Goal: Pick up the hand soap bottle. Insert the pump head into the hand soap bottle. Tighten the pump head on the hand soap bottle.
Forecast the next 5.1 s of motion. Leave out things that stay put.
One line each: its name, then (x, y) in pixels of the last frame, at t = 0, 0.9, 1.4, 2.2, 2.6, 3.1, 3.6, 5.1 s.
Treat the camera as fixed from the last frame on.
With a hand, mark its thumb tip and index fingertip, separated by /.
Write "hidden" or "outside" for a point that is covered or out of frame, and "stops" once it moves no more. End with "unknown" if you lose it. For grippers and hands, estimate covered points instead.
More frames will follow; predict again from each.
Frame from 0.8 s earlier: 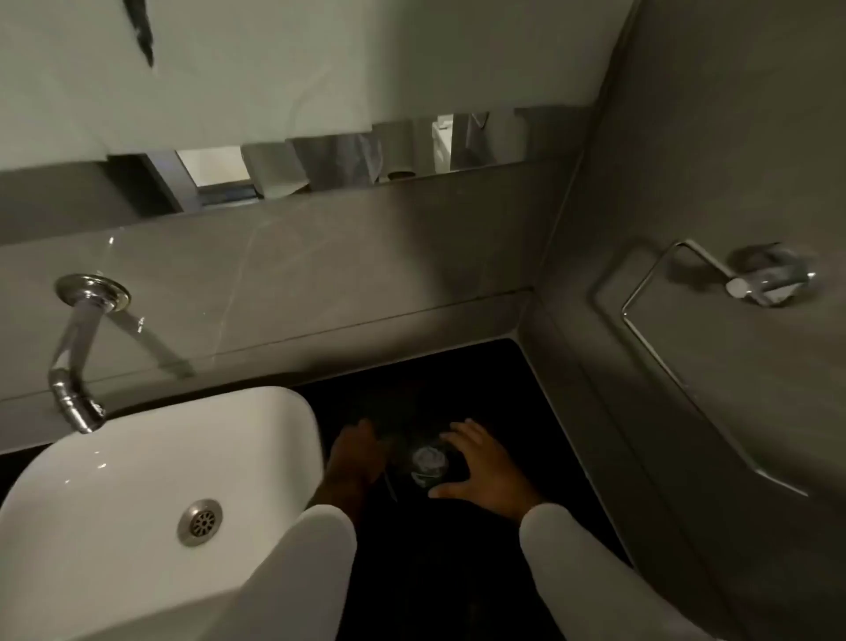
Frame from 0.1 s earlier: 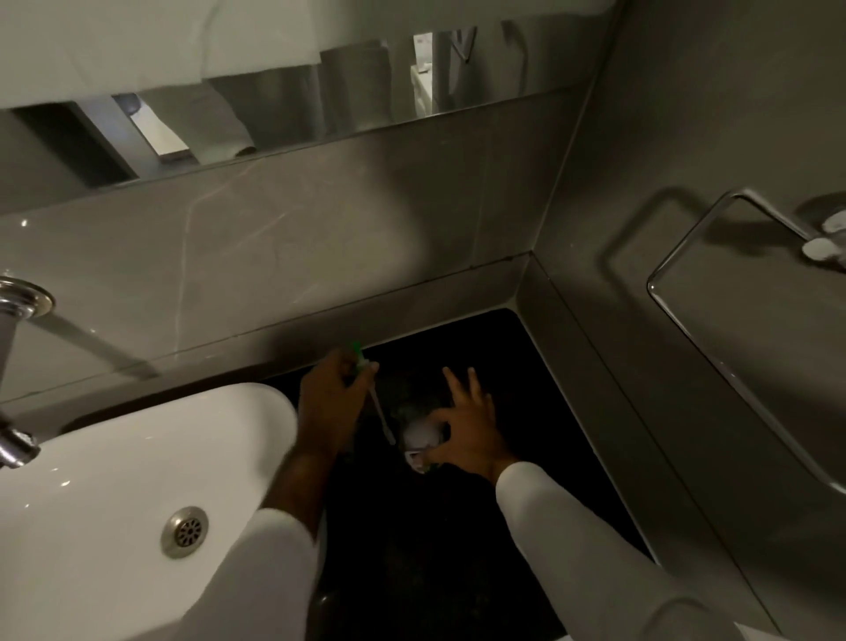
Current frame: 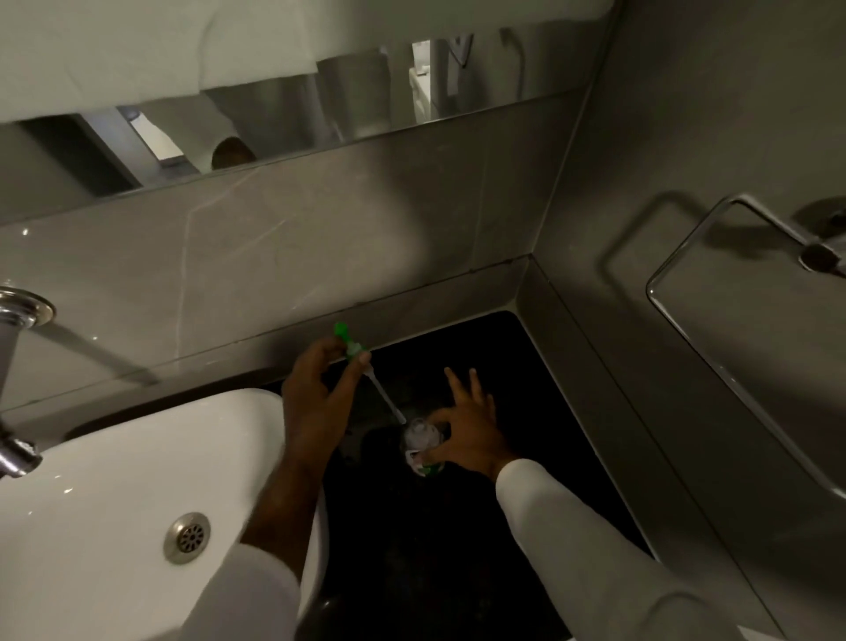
green pump head with tube: (353, 348) (421, 407) (422, 418) (433, 413) (429, 418) (429, 420) (429, 423) (431, 430)
left hand: (363, 355)/(351, 345) (415, 427)/(420, 408) (437, 438)/(425, 406) (429, 434)/(430, 411) (426, 439)/(425, 415) (446, 439)/(427, 438) (445, 439)/(432, 425) (441, 448)/(425, 402)
right hand: (415, 458)/(426, 439) (418, 454)/(425, 422) (423, 451)/(425, 434) stops

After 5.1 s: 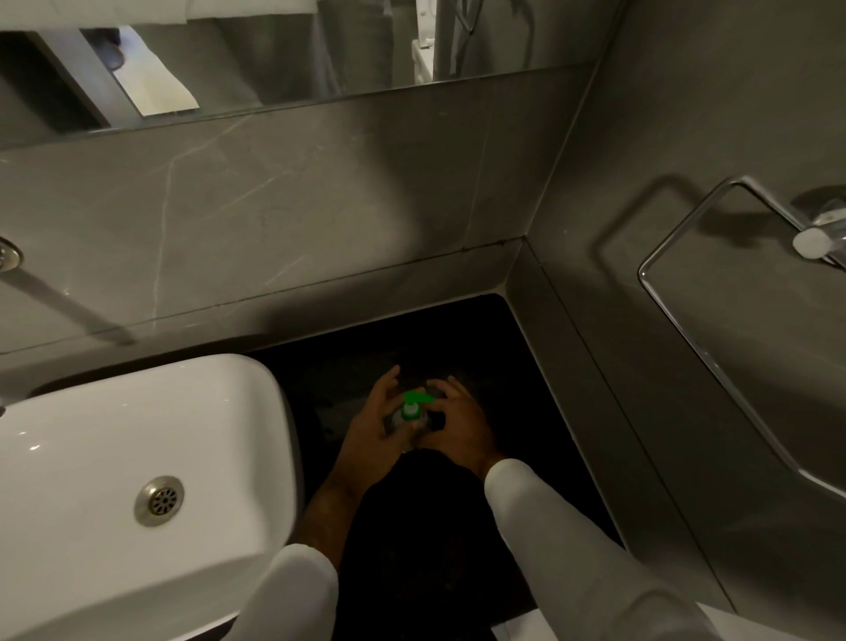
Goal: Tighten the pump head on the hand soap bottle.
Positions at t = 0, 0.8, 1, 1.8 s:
green pump head with tube: (414, 404) (407, 397) (417, 398) (408, 421)
left hand: (422, 422)/(409, 376) (417, 413)/(405, 397) (413, 416)/(414, 382) (412, 426)/(429, 386)

